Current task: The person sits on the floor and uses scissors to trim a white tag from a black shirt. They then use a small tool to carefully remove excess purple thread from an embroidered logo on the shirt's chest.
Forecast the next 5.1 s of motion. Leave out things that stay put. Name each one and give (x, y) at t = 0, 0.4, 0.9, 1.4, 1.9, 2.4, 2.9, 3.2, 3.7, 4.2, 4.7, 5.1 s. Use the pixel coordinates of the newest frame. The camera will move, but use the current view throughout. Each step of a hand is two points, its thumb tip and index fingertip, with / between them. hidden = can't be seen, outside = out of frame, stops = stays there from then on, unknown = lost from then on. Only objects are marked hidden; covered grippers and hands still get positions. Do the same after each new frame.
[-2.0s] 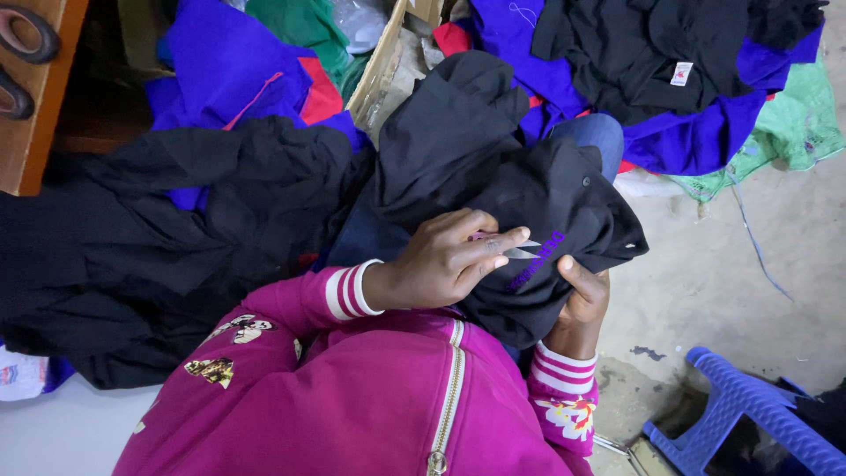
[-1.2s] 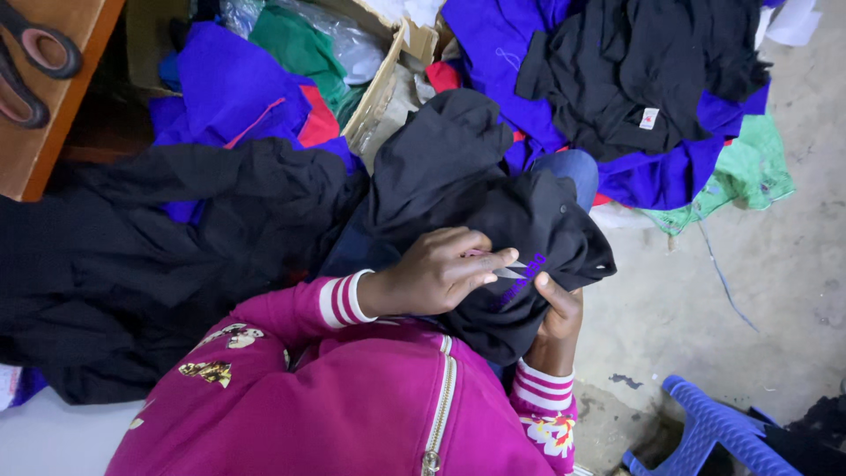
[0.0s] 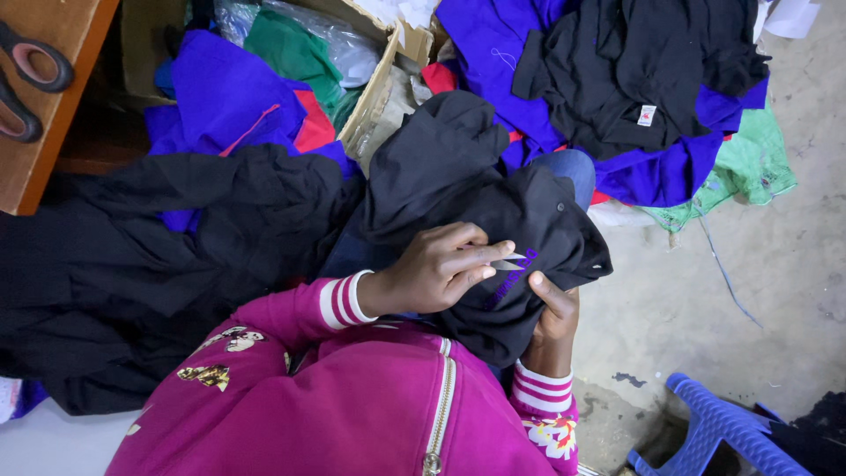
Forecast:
small thread snips: (500, 260) (498, 261) (504, 261) (514, 256) (545, 254) (511, 276) (494, 289) (492, 289) (491, 287) (494, 285) (498, 283) (502, 277)
black shirt with purple logo: (516, 242) (513, 241) (514, 243) (519, 241) (535, 232) (520, 252) stops
left hand: (496, 276)/(515, 258) (495, 276)/(515, 258) (499, 271)/(519, 261) (509, 267)/(527, 256) (542, 268)/(561, 246) (514, 296)/(532, 270) (498, 306)/(514, 282) (495, 304)/(512, 282) (493, 301)/(511, 278) (494, 301)/(512, 278) (498, 296)/(509, 282) (501, 293)/(508, 277)
right hand: (535, 276)/(541, 241) (536, 279)/(543, 244) (532, 281)/(542, 247) (541, 279)/(553, 244) (578, 264)/(572, 238) (555, 277)/(557, 245) (545, 291)/(548, 259) (543, 290)/(545, 259) (542, 290)/(544, 259) (544, 291)/(547, 259) (544, 291)/(549, 257) (546, 286)/(556, 249)

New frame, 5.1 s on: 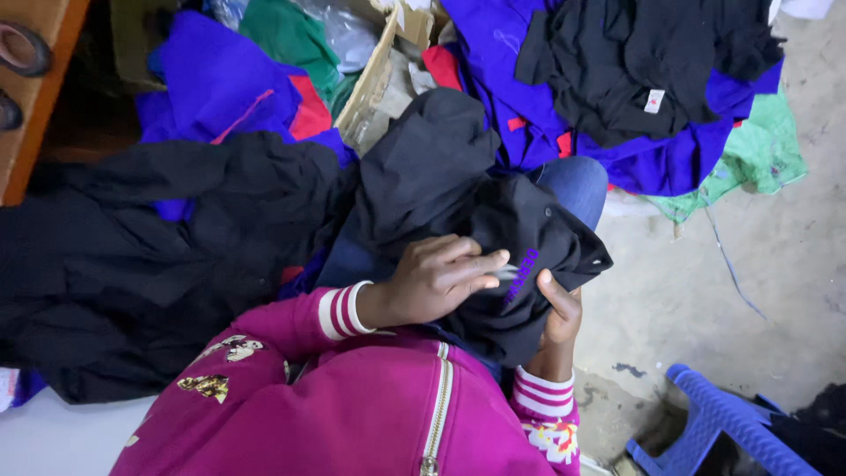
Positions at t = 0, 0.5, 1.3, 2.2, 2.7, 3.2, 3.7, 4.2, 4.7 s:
small thread snips: (501, 271) (496, 274) (500, 268) (486, 269) (485, 268) (488, 271) (489, 269) (478, 250) (486, 256)
left hand: (500, 287)/(507, 271) (497, 290)/(508, 269) (500, 279)/(509, 265) (488, 285)/(497, 268) (488, 284)/(498, 266) (490, 287)/(502, 267) (489, 283)/(497, 267) (497, 281)/(502, 251) (506, 265)/(480, 264)
right hand: (547, 278)/(557, 240) (548, 270)/(563, 232) (539, 273)/(549, 235) (522, 274)/(534, 237) (522, 271)/(537, 233) (517, 274)/(528, 238) (517, 277)/(525, 241) (523, 270)/(530, 234) (529, 299)/(532, 258)

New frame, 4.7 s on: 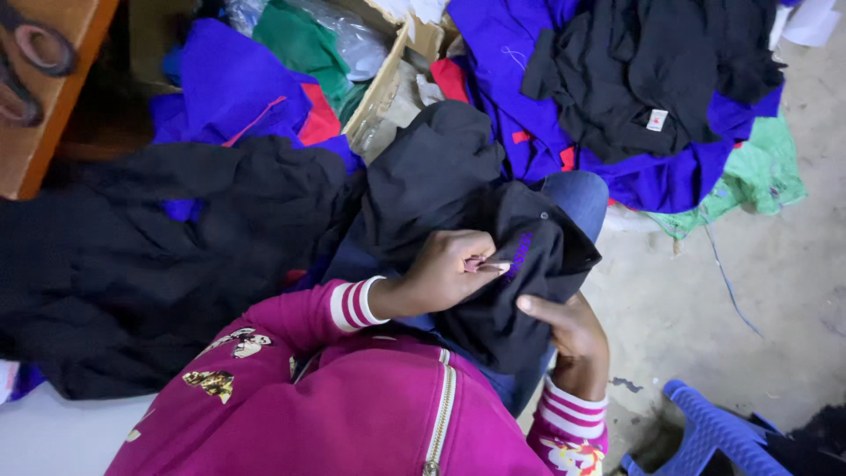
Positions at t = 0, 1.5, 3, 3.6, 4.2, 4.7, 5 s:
small thread snips: (486, 266) (503, 274) stops
left hand: (506, 275)/(481, 274) (505, 292)/(515, 269) (501, 297)/(510, 276) (499, 298)/(510, 277) (502, 297)/(513, 275) (502, 289)/(505, 283) (502, 291)/(507, 282)
right hand: (527, 311)/(531, 270) (533, 279)/(541, 244) (534, 278)/(543, 246) (530, 278)/(547, 244) (527, 278)/(546, 243) stops

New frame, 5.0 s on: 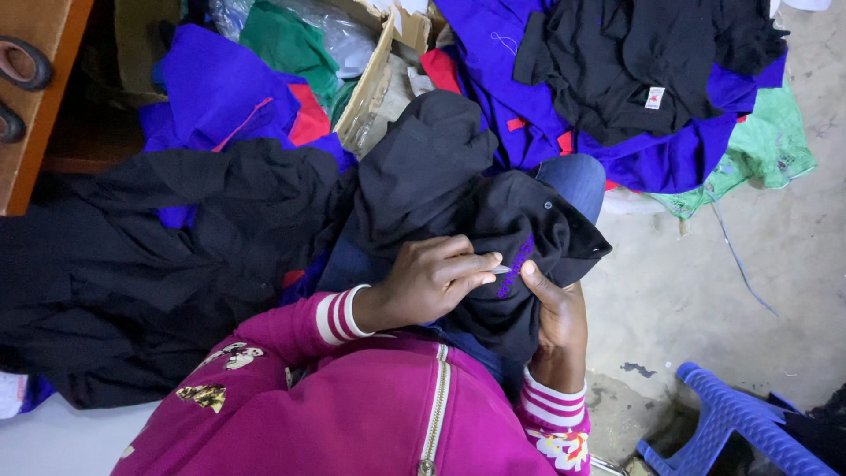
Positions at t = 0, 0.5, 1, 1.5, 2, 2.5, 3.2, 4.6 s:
left hand: (496, 283)/(500, 273) (496, 280)/(501, 272) (497, 295)/(505, 273) (500, 292)/(505, 277) (499, 285)/(501, 276) (496, 298)/(498, 280) (497, 292)/(503, 280) (498, 303)/(506, 279)
right hand: (518, 269)/(539, 233) (521, 270)/(543, 233) (530, 265)/(547, 230) (530, 264)/(543, 232) (531, 263)/(540, 232) (533, 264)/(540, 232) (529, 264)/(534, 234) (544, 260)/(547, 234)

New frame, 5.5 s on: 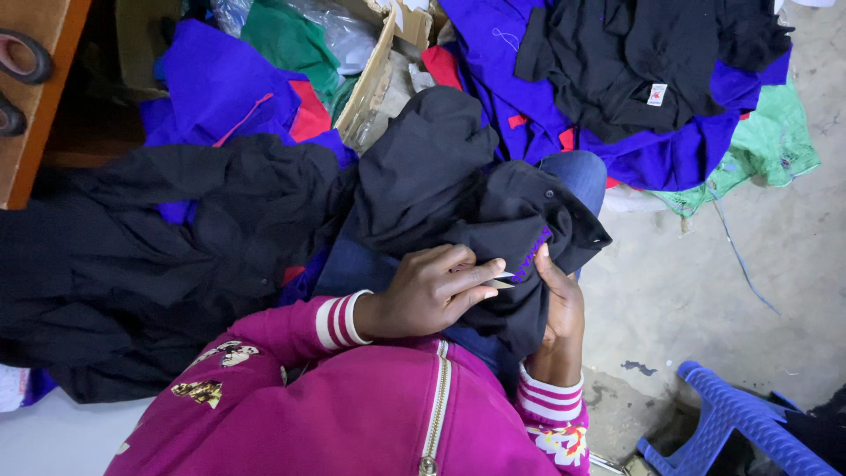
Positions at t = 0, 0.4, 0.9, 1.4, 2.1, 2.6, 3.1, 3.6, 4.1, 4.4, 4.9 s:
small thread snips: (496, 279) (496, 280) (495, 278) (498, 279) (494, 278) (494, 279) (497, 275) (493, 282) (495, 172) (497, 174) (502, 174)
black shirt with purple logo: (517, 238) (517, 239) (517, 238) (517, 239) (517, 237) (518, 238) (517, 237) (509, 240) (459, 258) stops
black shirt with purple logo: (678, 34) (678, 34) (678, 34) (678, 34) (678, 34) (678, 34) (678, 34) (678, 34) (678, 34) (678, 34) outside
left hand: (497, 299)/(506, 275) (497, 298)/(506, 276) (496, 297)/(504, 274) (499, 299)/(506, 276) (494, 296)/(504, 274) (496, 296)/(507, 273) (497, 291)/(499, 282) (498, 300)/(508, 276) (507, 200)/(517, 205) (510, 199)/(515, 201) (519, 187)/(525, 196)
right hand: (541, 255)/(540, 230) (543, 254)/(544, 231) (542, 256)/(542, 233) (542, 256)/(541, 233) (543, 255)/(537, 232) (547, 254)/(543, 231) (540, 258)/(540, 235) (526, 260)/(525, 238) (584, 217)/(581, 223) (613, 59)/(624, 56) outside

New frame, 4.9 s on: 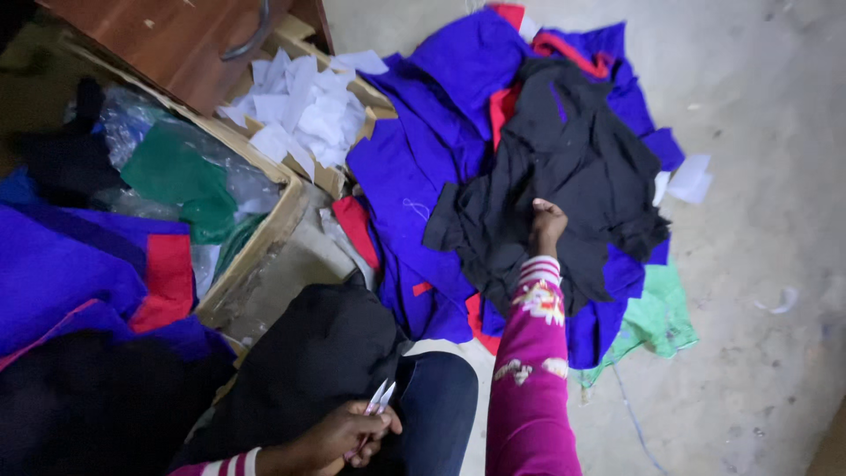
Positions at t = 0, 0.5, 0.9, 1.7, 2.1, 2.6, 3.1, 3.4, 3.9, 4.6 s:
small thread snips: (377, 403) outside outside outside outside outside outside outside outside outside
black shirt with purple logo: (568, 172) hidden hidden outside hidden outside outside outside outside outside
left hand: (392, 423)/(398, 434) (293, 396)/(293, 381) outside outside outside outside outside outside outside outside
right hand: (530, 194)/(535, 192) outside outside outside outside outside outside outside outside outside

